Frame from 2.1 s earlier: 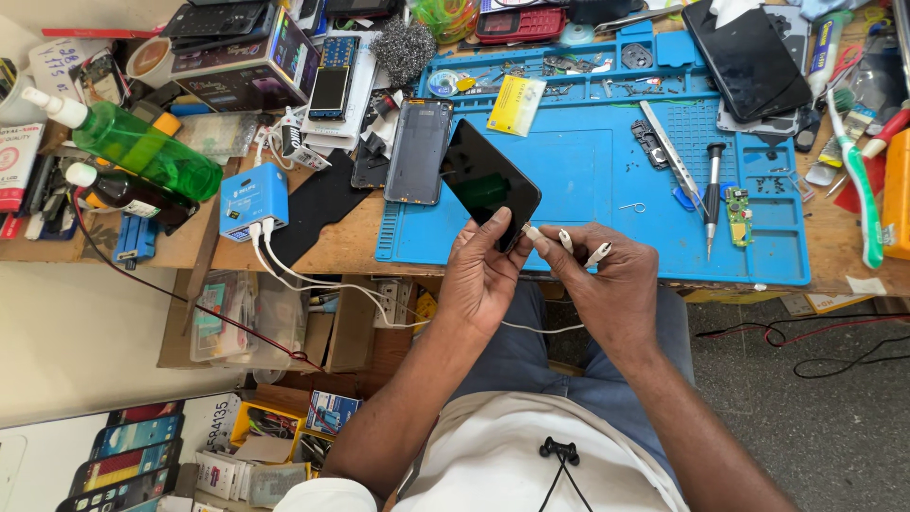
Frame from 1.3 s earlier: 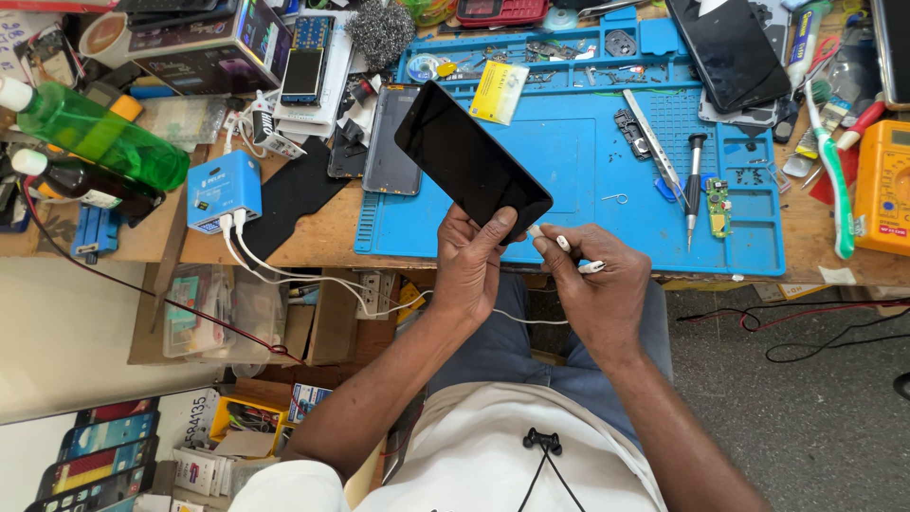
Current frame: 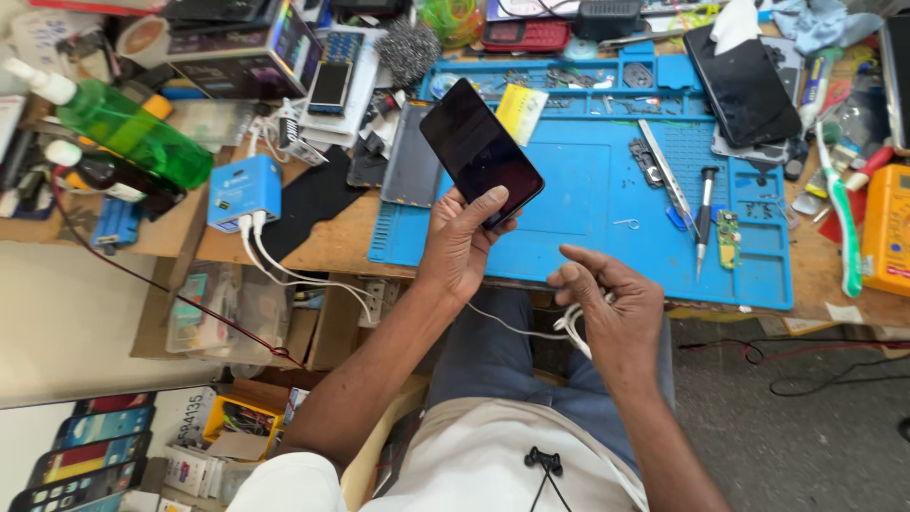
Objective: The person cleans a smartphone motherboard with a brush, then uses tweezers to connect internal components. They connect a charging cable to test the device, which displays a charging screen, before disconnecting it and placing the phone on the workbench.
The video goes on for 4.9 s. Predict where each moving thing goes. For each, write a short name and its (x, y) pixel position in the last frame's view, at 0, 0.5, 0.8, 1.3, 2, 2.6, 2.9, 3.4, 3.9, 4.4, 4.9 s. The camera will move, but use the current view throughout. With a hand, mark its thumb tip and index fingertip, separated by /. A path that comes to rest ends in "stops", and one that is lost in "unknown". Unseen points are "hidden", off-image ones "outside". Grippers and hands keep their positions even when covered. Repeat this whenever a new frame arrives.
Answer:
black smartphone with open back: (481, 152) (475, 179) (461, 206) (419, 206) (405, 211) (164, 357) (229, 375) (261, 365) (408, 363) (137, 328) (181, 323)
white multi-head charging cable: hidden hidden hidden hidden hidden (322, 275) (390, 287) (333, 302) (394, 242) (511, 398) (589, 320)
left hand: (505, 185)/(502, 175) (487, 208)/(486, 195) (467, 250)/(449, 239) (416, 230)/(422, 214) (397, 233)/(406, 217) (223, 375)/(199, 354) (272, 386)/(254, 356) (299, 374)/(281, 339) (403, 420)/(420, 369) (134, 318)/(133, 313) (213, 336)/(194, 325)
right hand: (566, 265)/(560, 254) (590, 327)/(574, 302) (546, 289)/(555, 261) (456, 283)/(449, 256) (432, 301)/(432, 271) (320, 314)/(304, 278) (366, 307)/(382, 285) (297, 323)/(319, 325) (372, 272)/(370, 286) (524, 420)/(510, 415) (720, 332)/(737, 315)

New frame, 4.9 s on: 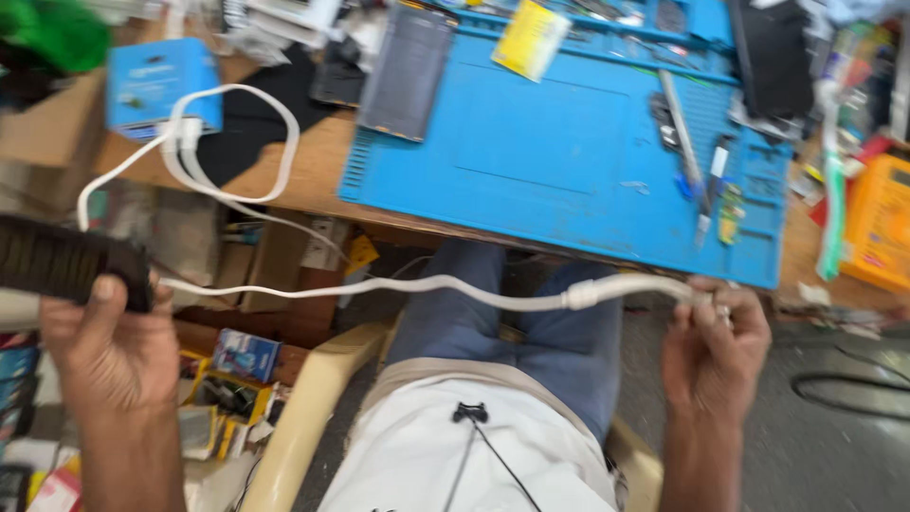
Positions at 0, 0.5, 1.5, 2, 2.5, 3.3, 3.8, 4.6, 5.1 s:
black smartphone with open back: (68, 265) (188, 297) (513, 160) (486, 135) (491, 143) (472, 137) (482, 137) (527, 126) (577, 158)
white multi-head charging cable: (583, 294) (605, 262) (605, 263) (544, 267) (552, 276) (559, 304) (540, 298) (526, 305) (519, 283)
left hand: (118, 284)/(89, 267) (219, 261)/(196, 229) (543, 219)/(532, 185) (523, 182)/(509, 153) (502, 172)/(495, 174) (507, 188)/(491, 157) (523, 199)/(504, 170) (551, 204)/(542, 177) (559, 226)/(573, 182)
right hand: (694, 311)/(713, 296) (653, 245)/(672, 223) (701, 209)/(656, 173) (650, 195)/(612, 187) (591, 207)/(590, 190) (546, 214)/(546, 203) (547, 224)/(547, 214) (555, 227)/(548, 225) (586, 223)/(591, 193)

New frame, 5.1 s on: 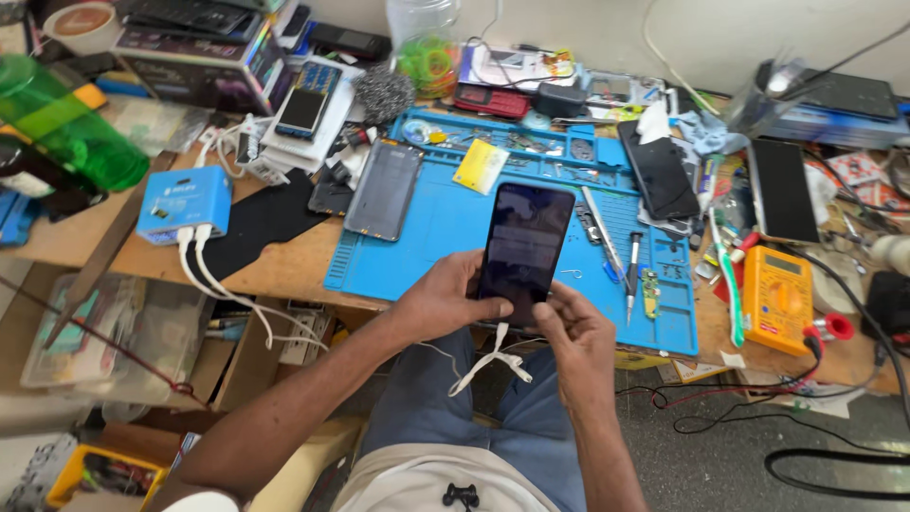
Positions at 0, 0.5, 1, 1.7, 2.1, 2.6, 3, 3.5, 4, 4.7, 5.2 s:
white multi-head charging cable: (483, 364) (492, 350) stops
left hand: (512, 310)/(521, 272) (509, 313)/(508, 287) (506, 311)/(501, 300) (500, 316)/(499, 303) (503, 314)/(502, 301) (501, 322)/(503, 298) stops
right hand: (537, 307)/(539, 281) (533, 304)/(533, 285) (523, 314)/(525, 293) stops

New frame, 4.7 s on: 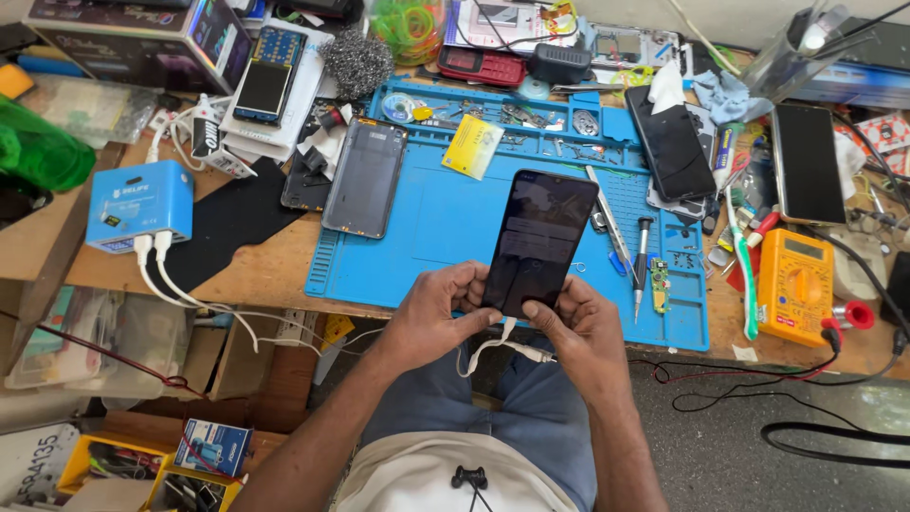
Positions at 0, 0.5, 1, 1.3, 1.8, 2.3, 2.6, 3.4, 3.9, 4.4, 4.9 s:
black smartphone with open back: (539, 245) (541, 244) (542, 243) (542, 238) (538, 229) (535, 226) (531, 226) (531, 226) (526, 230) (525, 233) (528, 221)
left hand: (498, 316)/(502, 288) (502, 317)/(505, 288) (501, 317)/(504, 287) (499, 311)/(504, 275) (506, 305)/(503, 259) (505, 303)/(500, 259) stops
right hand: (526, 306)/(528, 285) (528, 306)/(530, 284) (527, 306)/(529, 284) (534, 303)/(532, 275) (534, 294)/(531, 263) (531, 290)/(530, 263) (538, 290)/(564, 242) (591, 297)/(596, 222) (634, 287)/(611, 218) (636, 285)/(608, 222) (614, 267)/(601, 229)

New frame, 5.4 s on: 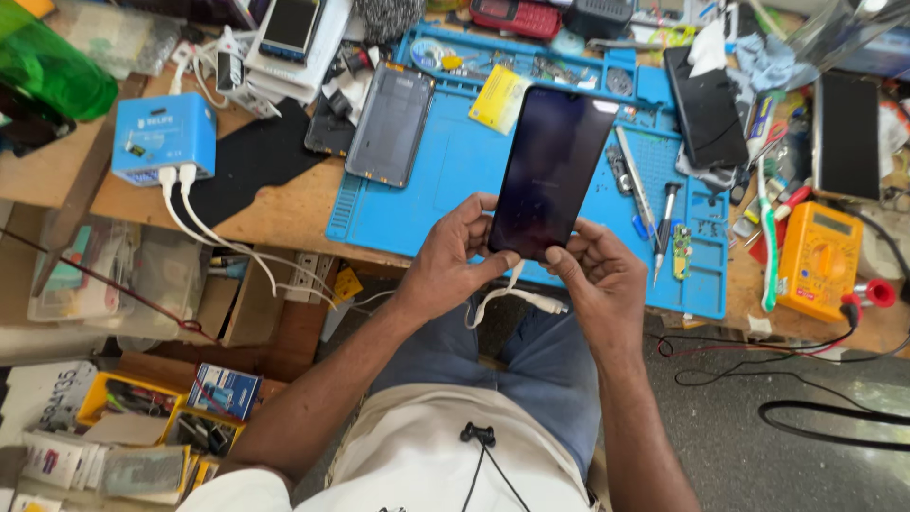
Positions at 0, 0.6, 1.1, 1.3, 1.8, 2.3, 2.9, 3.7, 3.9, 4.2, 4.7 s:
black smartphone with open back: (552, 174) (534, 138) (509, 192) (517, 219) (523, 204) (509, 179) (511, 180) (498, 199) (494, 194) stops
white multi-head charging cable: (499, 294) (524, 329) (495, 390) (518, 420) (525, 375) (531, 338) (536, 333) (553, 316) (553, 311) stops
left hand: (518, 258)/(515, 214) (514, 247)/(527, 188) (494, 246)/(545, 262) (514, 277)/(553, 298) (476, 259)/(522, 244) (515, 257)/(521, 226) (504, 259)/(513, 218) (482, 274)/(513, 217) (490, 264)/(510, 221) (481, 258)/(502, 224) (470, 248)/(477, 211)
right hand: (552, 249)/(562, 219) (619, 252)/(584, 232) (593, 213)/(586, 165) (559, 221)/(540, 211) (569, 207)/(562, 197) (546, 246)/(547, 219) (547, 242)/(547, 216) (538, 240)/(537, 221) (528, 236)/(530, 215) (523, 241)/(529, 214) (682, 280)/(694, 262)

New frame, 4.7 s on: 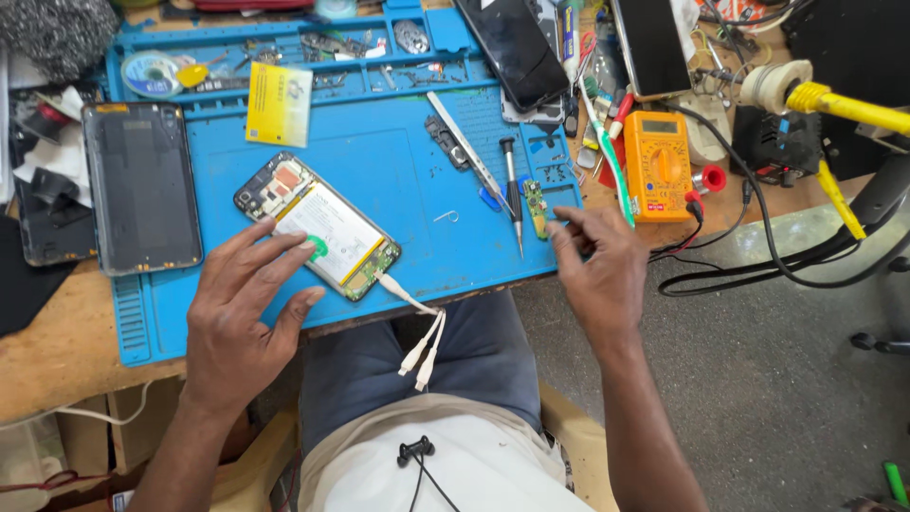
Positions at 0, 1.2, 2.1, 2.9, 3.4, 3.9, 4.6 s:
black and silver precision screwdriver: (513, 195) (513, 195) (549, 189) (500, 165) (507, 244) (503, 198) (514, 211)
small black plastic speaker cover: (446, 142) (446, 142) (446, 142) (458, 124) (456, 188) (447, 185) (454, 183)
left hand: (323, 291)/(310, 249) (324, 279)/(310, 239) (331, 282)/(323, 244) (328, 269)/(319, 233) (462, 165)/(457, 130) (446, 138)/(463, 127) (437, 146)/(454, 151)
right hand: (551, 227)/(556, 205) (522, 160)/(526, 113) (558, 129)/(546, 106) (478, 133)/(485, 121) (479, 192)/(479, 190) (473, 184)/(479, 163) (473, 188)/(483, 158)

